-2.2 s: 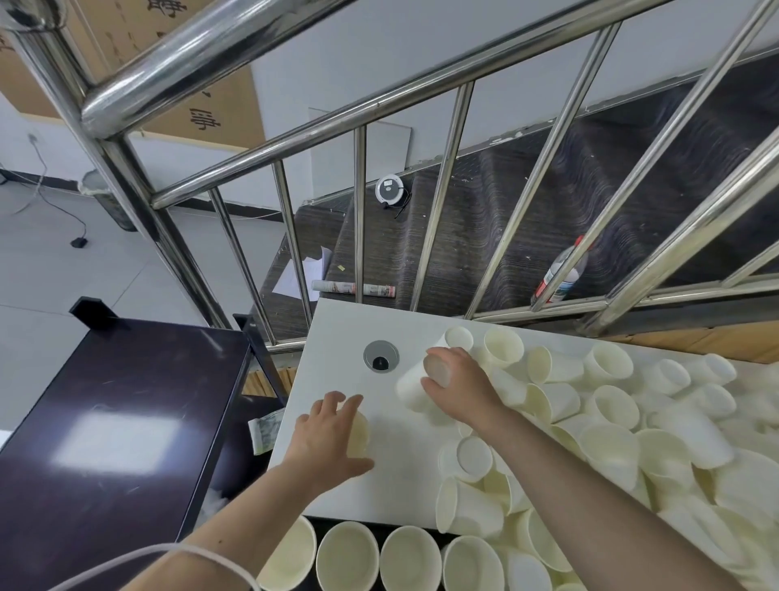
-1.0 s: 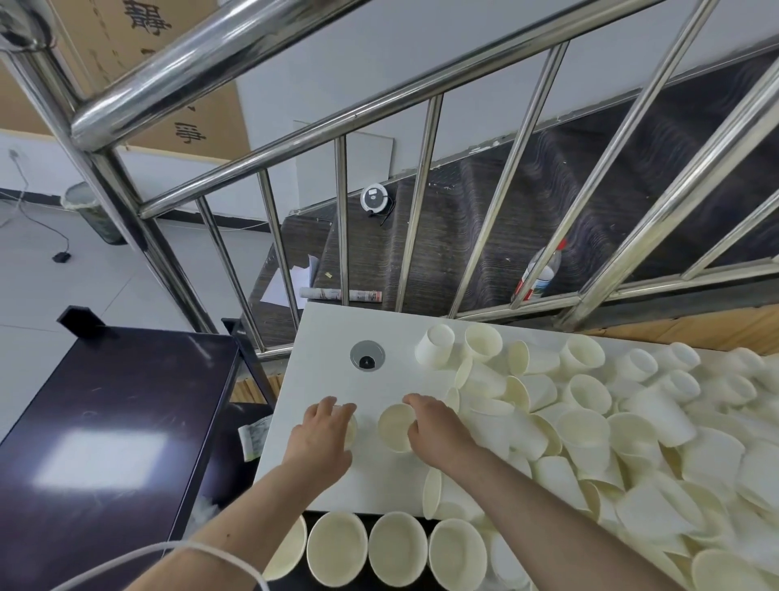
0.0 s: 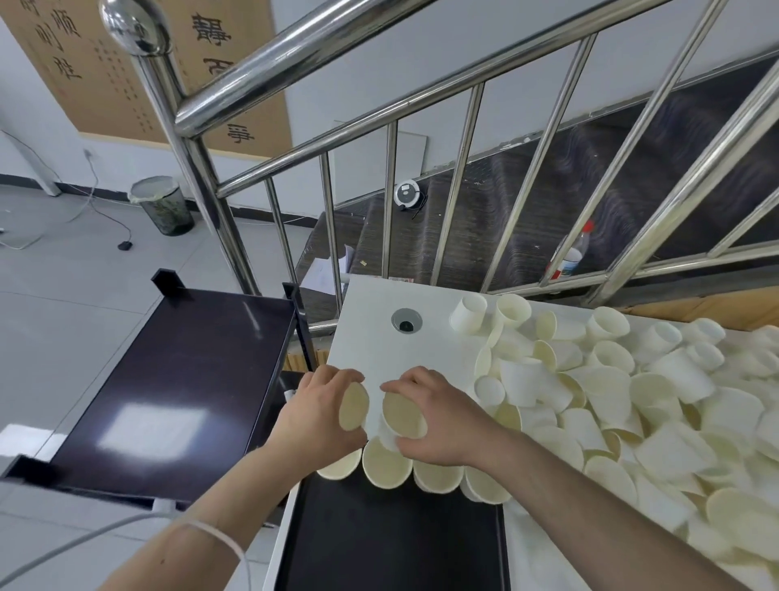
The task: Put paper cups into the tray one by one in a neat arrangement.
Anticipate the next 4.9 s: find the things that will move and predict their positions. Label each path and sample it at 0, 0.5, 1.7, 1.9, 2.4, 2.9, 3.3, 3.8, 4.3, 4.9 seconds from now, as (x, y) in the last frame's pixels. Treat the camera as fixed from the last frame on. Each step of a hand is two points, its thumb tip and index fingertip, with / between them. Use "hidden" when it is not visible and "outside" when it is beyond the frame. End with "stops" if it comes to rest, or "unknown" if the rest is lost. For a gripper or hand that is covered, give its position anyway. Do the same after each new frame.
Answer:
white paper cup: (351, 407) (345, 448) (348, 456) stops
white paper cup: (403, 413) (383, 453) (388, 458) stops
white paper cup: (521, 381) (521, 381) (521, 381) (521, 381) (506, 345) (423, 362) (395, 384) (395, 392) stops
white paper cup: (488, 392) (488, 392) (488, 392) (488, 392) (488, 392) (482, 392) (478, 391) (461, 367) (428, 369) (440, 393)
left hand: (365, 424)/(363, 370) (353, 470)/(361, 409) (417, 393)/(417, 360) (428, 393)/(429, 363) (440, 391)/(434, 354) (435, 384)/(416, 334) (397, 403)/(392, 359) (410, 413)/(396, 356) (432, 388)/(419, 335) (407, 406)/(404, 354)
right hand: (394, 433)/(379, 378) (378, 477)/(369, 412) (499, 364)/(516, 339) (503, 368)/(525, 348) (498, 353)/(508, 342) (429, 363)/(436, 334) (474, 398)/(479, 369) (467, 356)/(472, 341) (450, 351)/(452, 347) (462, 380)/(443, 371)

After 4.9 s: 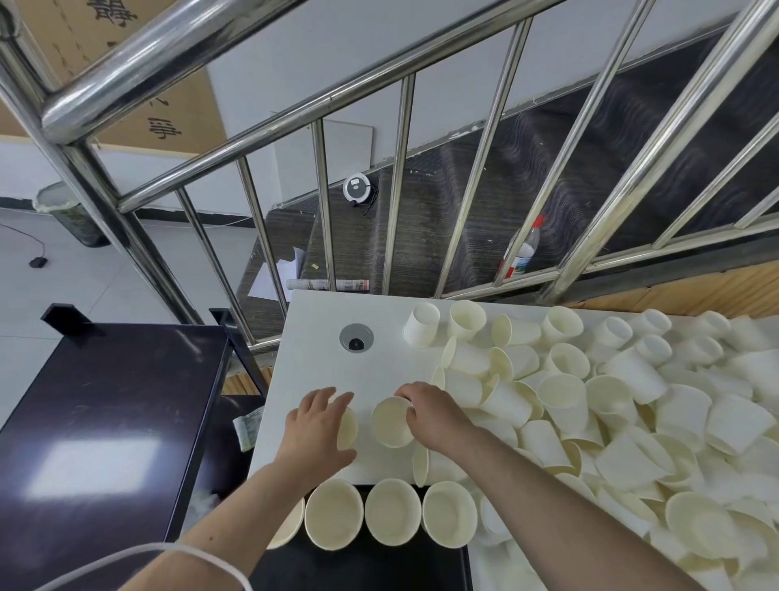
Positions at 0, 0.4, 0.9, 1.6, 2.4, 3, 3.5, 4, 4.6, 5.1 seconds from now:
white paper cup: (344, 429) (338, 424) (355, 456) (394, 531) (404, 518) (394, 517) stops
white paper cup: (393, 422) (385, 429) (427, 426) (486, 539) (449, 518) stops
white paper cup: (436, 465) (436, 465) (436, 465) (436, 465) (436, 465) (436, 465) (432, 451) (437, 427) (399, 434) (402, 432)
white paper cup: hidden hidden hidden hidden (495, 438) (495, 438) (495, 438) (485, 436) (472, 434) (451, 425)
left hand: (357, 444)/(351, 384) (344, 440)/(342, 386) (371, 477)/(360, 404) (401, 556)/(401, 467) (416, 539)/(405, 467) (413, 493)/(398, 448) (401, 462)/(393, 428) (444, 440)/(416, 392) (407, 453)/(396, 399) (411, 449)/(398, 397)
right hand: (416, 407)/(396, 396) (381, 458)/(370, 402) (427, 449)/(412, 389) (474, 572)/(479, 488) (455, 550)/(440, 477) (449, 478)/(443, 431) (438, 469)/(436, 437) (437, 456)/(432, 403) (482, 432)/(479, 420) (482, 419)/(465, 406)

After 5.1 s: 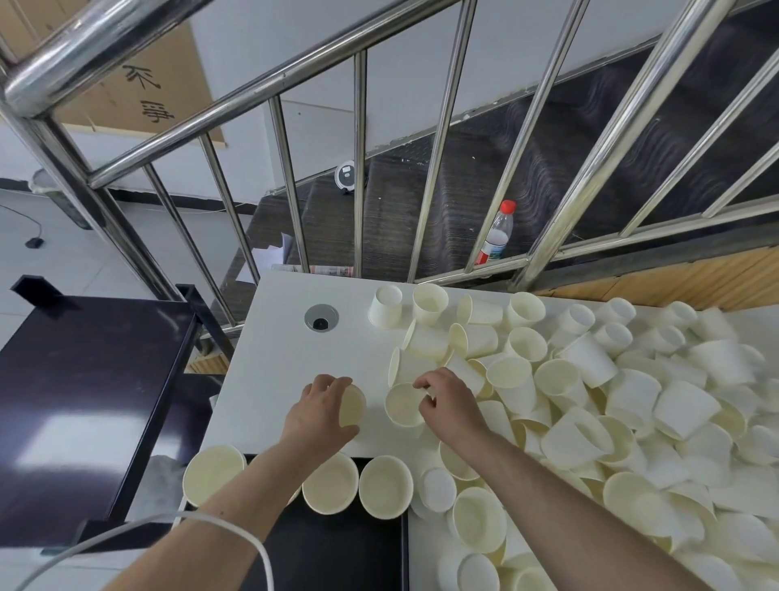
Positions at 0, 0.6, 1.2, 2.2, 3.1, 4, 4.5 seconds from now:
white paper cup: (349, 406) (346, 404) (286, 433) (211, 541) (211, 544) (197, 539) (197, 539)
white paper cup: (408, 405) (402, 410) (371, 414) (265, 540) (260, 549) (273, 565) (273, 565)
left hand: (356, 422)/(349, 372) (357, 418)/(346, 368) (302, 456)/(281, 391) (212, 572)/(217, 494) (207, 582)/(220, 495) (360, 508)/(362, 444) (423, 478)/(421, 425)
right hand: (430, 396)/(415, 384) (392, 429)/(394, 382) (357, 440)/(355, 377) (249, 580)/(250, 495) outside/(250, 494) (430, 504)/(430, 448) (466, 478)/(453, 418)

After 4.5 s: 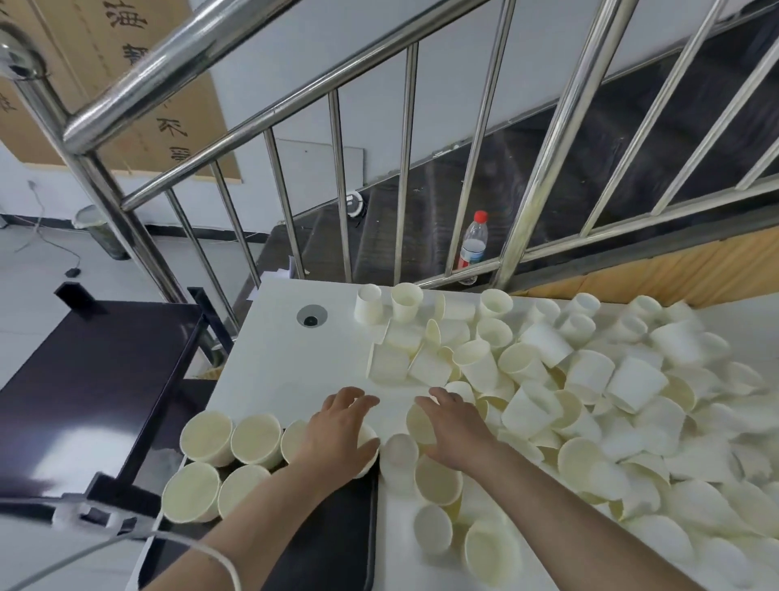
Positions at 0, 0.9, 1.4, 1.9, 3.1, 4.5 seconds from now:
white paper cup: (422, 423) (353, 393) (352, 391) (352, 391) hidden (367, 371)
white paper cup: (399, 458) (399, 458) (399, 458) (399, 439) (383, 382) (402, 382)
left hand: (380, 429)/(380, 387) (332, 398)/(331, 363) (343, 399)/(344, 367) (350, 404)/(350, 373) (387, 401)/(382, 347) (371, 381)/(366, 335)
right hand: (427, 442)/(417, 391) (350, 406)/(344, 366) (396, 434)/(376, 392) (403, 443)/(387, 410) (389, 370)/(383, 354) (398, 396)/(395, 349)

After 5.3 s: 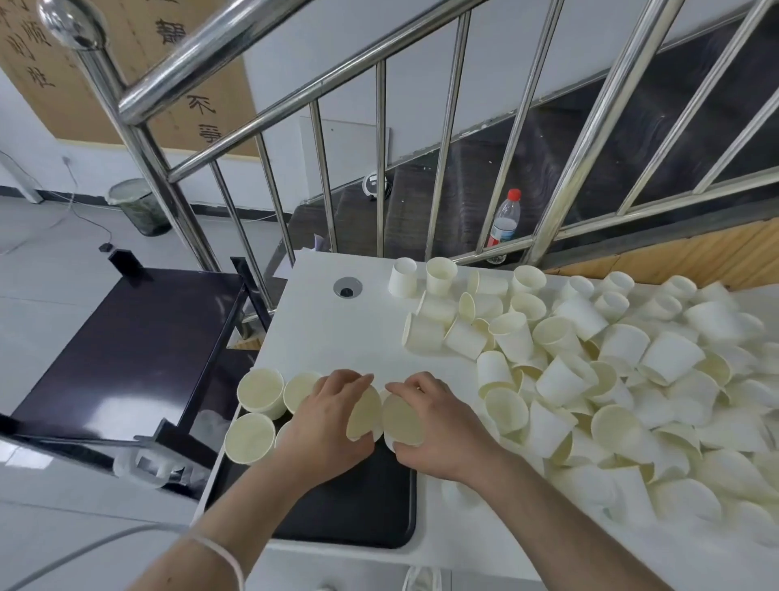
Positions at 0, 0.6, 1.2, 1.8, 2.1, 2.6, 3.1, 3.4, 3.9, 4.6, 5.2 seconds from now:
white paper cup: (363, 413) (355, 453) (355, 455) (356, 450) (349, 445) stops
white paper cup: (402, 420) (388, 460) (390, 460) stops
white paper cup: (422, 334) (422, 334) (422, 334) (422, 334) (422, 334) (422, 334) (414, 336) (416, 340) (391, 352) (389, 357) (387, 359)
white paper cup: (465, 339) (465, 339) (465, 339) (465, 339) (465, 339) (465, 339) (465, 339) (465, 339) (465, 339) (450, 352) (426, 350)
left hand: (368, 434)/(370, 372) (351, 471)/(372, 414) (355, 472)/(373, 414) (370, 456)/(375, 408) (392, 425)/(391, 383) (394, 377)/(388, 344) (374, 348)/(371, 322) (377, 347)/(375, 323) (386, 359)/(376, 320) (390, 359)/(389, 322) (388, 361)/(390, 323)
right hand: (394, 436)/(385, 378) (390, 478)/(376, 409) (382, 483)/(381, 408) (388, 475)/(392, 404) (402, 450)/(408, 386) (411, 372)/(420, 345) (399, 341)/(403, 323) (404, 341)/(415, 329) (403, 352)/(401, 336) (442, 364)/(446, 329) (420, 368)/(421, 326)

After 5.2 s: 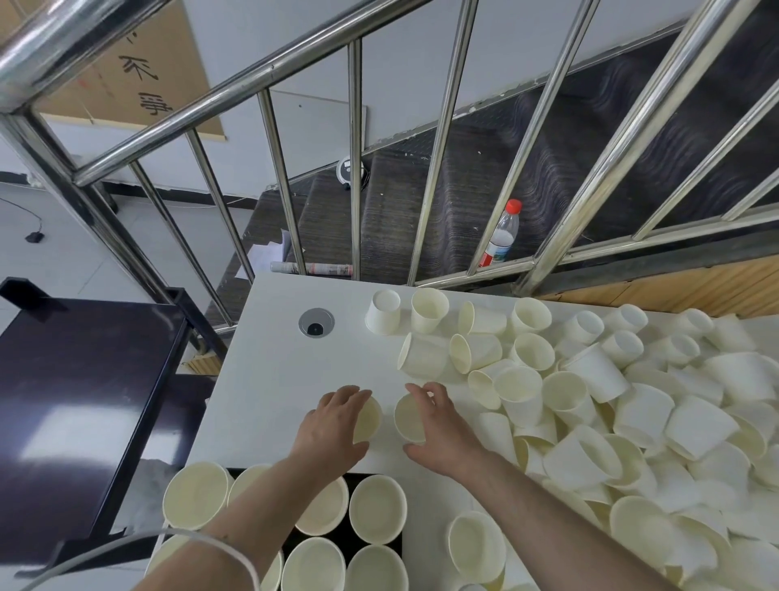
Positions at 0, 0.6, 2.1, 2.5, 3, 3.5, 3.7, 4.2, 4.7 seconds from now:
white paper cup: (365, 418) (347, 428) (162, 568) (180, 578) (184, 574) (187, 576) (183, 574) (171, 571) (171, 571)
white paper cup: (413, 417) (408, 417) (251, 559) (250, 561) (253, 566) (256, 562) (260, 571) stops
left hand: (366, 437)/(369, 383) (356, 455)/(350, 395) outside/(151, 516) outside/(173, 522) outside/(178, 523) (189, 585)/(192, 516) (228, 559)/(230, 499) (364, 491)/(358, 442) (363, 438)/(357, 398)
right hand: (406, 441)/(407, 382) (404, 443)/(398, 379) outside/(225, 529) outside/(223, 526) outside/(226, 531) outside/(236, 520) (273, 571)/(267, 500) (418, 512)/(420, 447) (419, 455)/(419, 403)

